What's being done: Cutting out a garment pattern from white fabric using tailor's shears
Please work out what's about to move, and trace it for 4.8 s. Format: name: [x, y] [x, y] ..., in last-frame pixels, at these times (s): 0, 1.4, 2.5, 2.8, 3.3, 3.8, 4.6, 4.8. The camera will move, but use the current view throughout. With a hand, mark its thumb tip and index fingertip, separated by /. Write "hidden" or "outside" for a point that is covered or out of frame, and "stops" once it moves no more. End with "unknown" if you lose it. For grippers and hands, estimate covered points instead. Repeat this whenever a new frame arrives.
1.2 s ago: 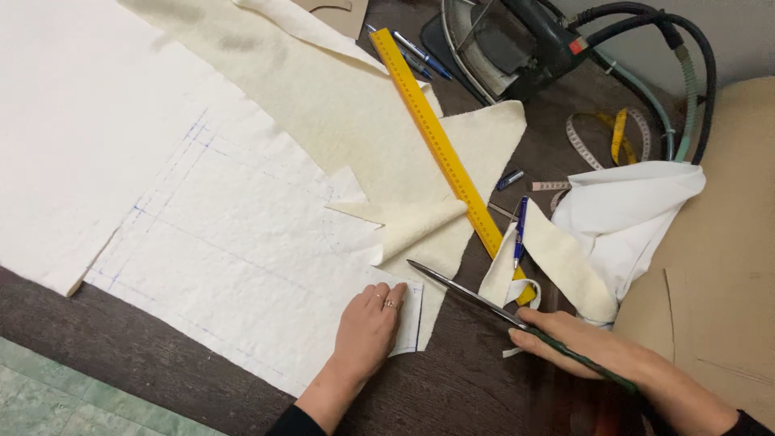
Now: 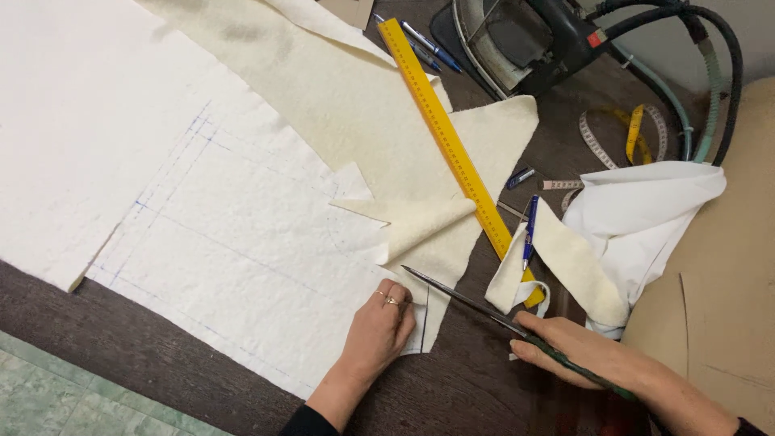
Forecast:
tailor's shears with green handles: [518, 329] [472, 317] [468, 317] [468, 318] [453, 319] [449, 321] stops
left hand: [410, 307]/[407, 304] [353, 275]/[329, 229] [360, 284]/[339, 235] stops
right hand: [511, 346]/[524, 350] [465, 330]/[474, 338] [455, 326]/[480, 332] [456, 331]/[469, 333] [443, 328]/[462, 339] [439, 331]/[461, 342] [433, 331]/[457, 343] [433, 331]/[455, 344]

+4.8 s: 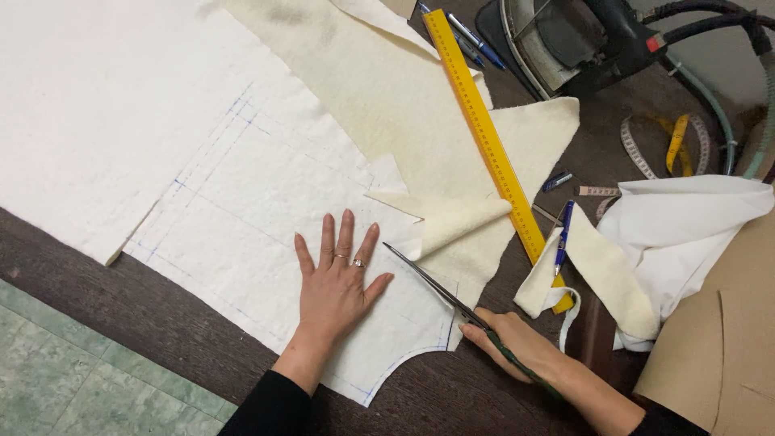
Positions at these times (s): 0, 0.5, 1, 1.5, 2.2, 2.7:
tailor's shears with green handles: [476, 320] [471, 320] [460, 322] [451, 328] stops
left hand: [392, 276]/[376, 225] [392, 276]/[376, 224] [379, 266]/[360, 220] stops
right hand: [462, 327]/[484, 341] [460, 328]/[484, 343] [446, 329]/[466, 345] [436, 331]/[457, 354] [443, 339]/[460, 357] [439, 343]/[457, 361]

